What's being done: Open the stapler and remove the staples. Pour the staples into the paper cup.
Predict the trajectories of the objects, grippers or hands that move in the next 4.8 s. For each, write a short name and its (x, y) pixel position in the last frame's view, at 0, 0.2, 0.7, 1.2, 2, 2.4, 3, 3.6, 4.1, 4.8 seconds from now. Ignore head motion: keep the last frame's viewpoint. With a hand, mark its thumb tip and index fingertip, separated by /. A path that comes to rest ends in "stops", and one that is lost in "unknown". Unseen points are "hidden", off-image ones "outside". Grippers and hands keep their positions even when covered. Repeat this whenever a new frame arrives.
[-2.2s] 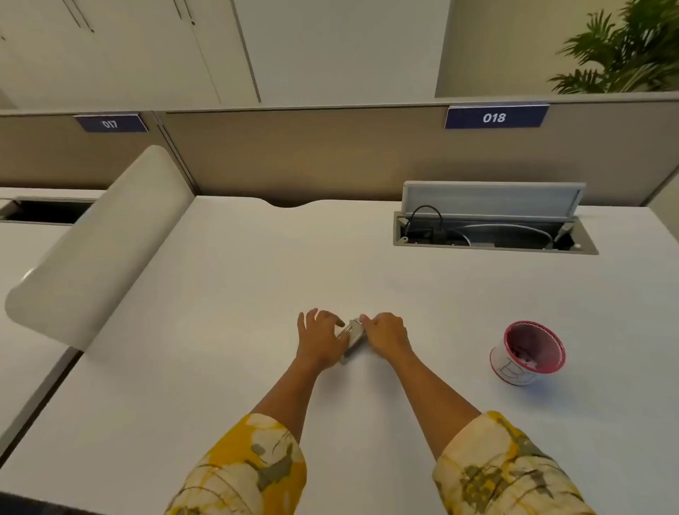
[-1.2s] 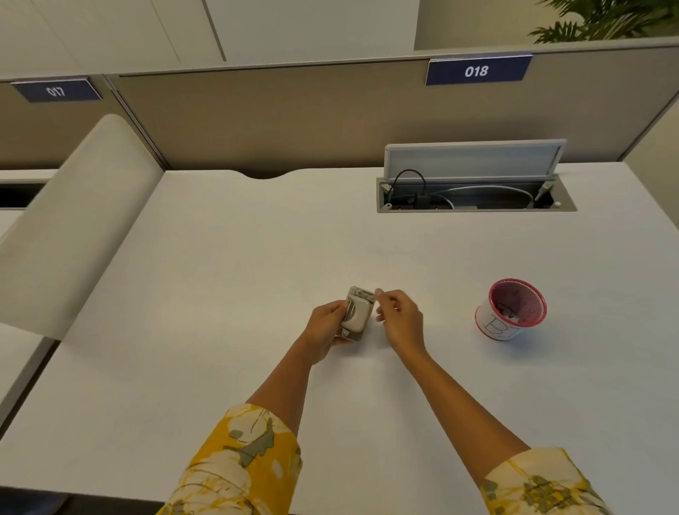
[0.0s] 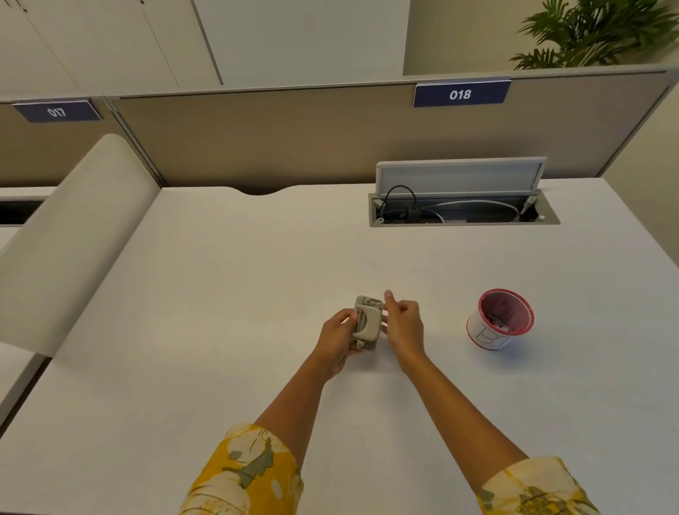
grey stapler-like hole punch: (367, 323) (365, 325) (366, 331) (364, 331) (382, 298) (391, 297) (413, 325) (413, 333) (432, 335) (485, 336)
clear plastic tray: hidden hidden hidden hidden (374, 322) (366, 306) (363, 307) (367, 303) (393, 303) (467, 304)
left hand: (357, 315)/(368, 318) (355, 313)/(369, 317) (345, 299)/(369, 309) (342, 298)/(366, 308) (358, 304)/(377, 301) (351, 308)/(369, 307) (343, 310)/(358, 310) (348, 306)/(363, 306) (373, 302)/(391, 307) (444, 294)/(463, 306)
right hand: (388, 293)/(390, 307) (373, 305)/(376, 310) (369, 308)/(371, 313) (367, 306)/(369, 310) (393, 277)/(392, 290) (404, 291)/(396, 301) (419, 300)/(393, 323) (399, 331)/(406, 333) (397, 333)/(418, 320) (505, 297)/(498, 301)

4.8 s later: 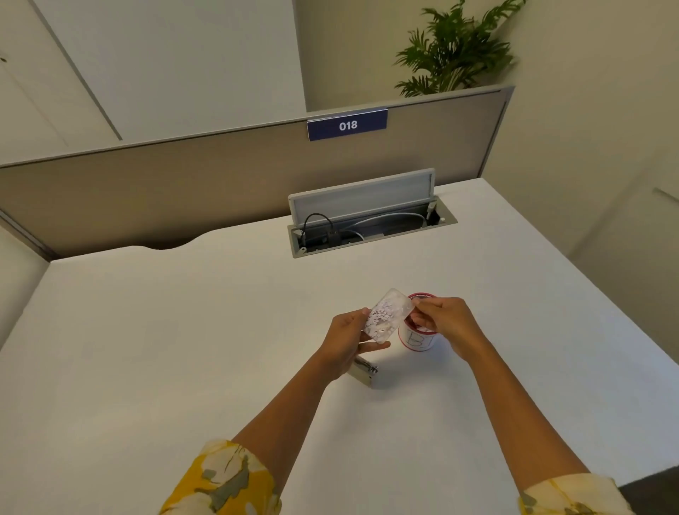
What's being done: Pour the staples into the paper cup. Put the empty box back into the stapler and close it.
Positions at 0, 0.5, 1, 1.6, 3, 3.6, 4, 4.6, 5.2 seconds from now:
grey stapler-like hole punch: (364, 371) (364, 371) (364, 371) (364, 371) (364, 371) (323, 389) (318, 374) (285, 361) (278, 374)
clear plastic tray: (388, 315) (433, 302) (429, 309) (427, 324) (404, 295) (295, 323) (279, 354) (307, 359) (308, 368)
left hand: (365, 311)/(384, 318) (383, 301)/(391, 299) (402, 339)/(413, 319) (402, 341)/(414, 318) (394, 308)/(390, 292) (289, 326)/(290, 317) (275, 363)/(285, 353) (297, 346)/(300, 331) (290, 341)/(319, 331)
right hand: (418, 301)/(414, 306) (469, 292)/(464, 294) (448, 299)/(450, 296) (446, 334)/(444, 322) (429, 310)/(427, 306) (340, 340)/(340, 334) (346, 367)/(348, 348) (309, 339)/(320, 326) (301, 347)/(312, 333)

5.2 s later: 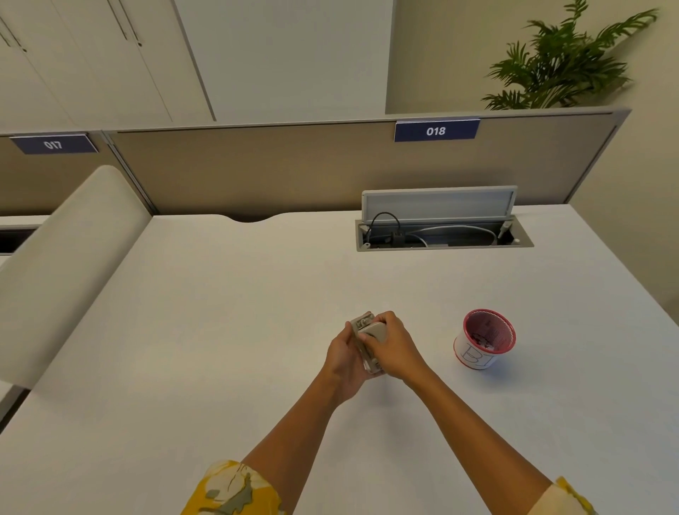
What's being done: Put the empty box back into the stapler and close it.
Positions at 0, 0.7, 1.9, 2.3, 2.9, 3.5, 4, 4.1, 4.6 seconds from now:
grey stapler-like hole punch: (369, 339) (370, 354) (365, 343) (371, 341) (361, 329) (368, 325) (377, 342) (375, 340) (372, 339)
left hand: (350, 325)/(378, 323) (356, 329)/(384, 337) (346, 325)/(370, 324) (354, 322)/(375, 323) (347, 321)/(355, 318) (351, 317)/(359, 314) (375, 342)/(384, 337) (373, 341)/(380, 333) (373, 340)/(372, 329)
right hand: (360, 332)/(372, 322) (385, 322)/(383, 324) (381, 349)/(378, 347) (390, 347)/(385, 342) (383, 345)/(377, 329) (386, 337)/(389, 322) (387, 325)/(383, 317) (385, 330)/(380, 322) (383, 335)/(379, 326)

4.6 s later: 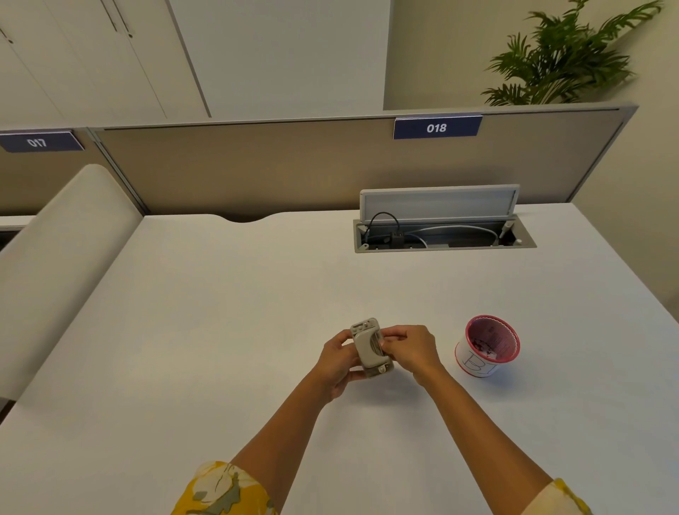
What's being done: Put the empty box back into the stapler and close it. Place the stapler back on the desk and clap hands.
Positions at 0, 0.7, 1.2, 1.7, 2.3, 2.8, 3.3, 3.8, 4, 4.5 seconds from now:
grey stapler-like hole punch: (370, 347) (341, 300) (332, 272) (329, 253) stops
left hand: (371, 348)/(371, 336) (339, 308)/(335, 294) (308, 290)/(315, 266) (313, 270)/(309, 250) (320, 270)/(309, 251) (323, 256)/(306, 235) (341, 203)/(324, 170) (362, 89)/(338, 19) (358, 23)/outside outside
right hand: (382, 342)/(378, 333) (356, 316)/(361, 304) (351, 278)/(354, 270) (346, 255)/(348, 248) (345, 255)/(348, 247) (354, 250)/(357, 237) (369, 192)/(383, 165) (410, 43)/outside outside outside

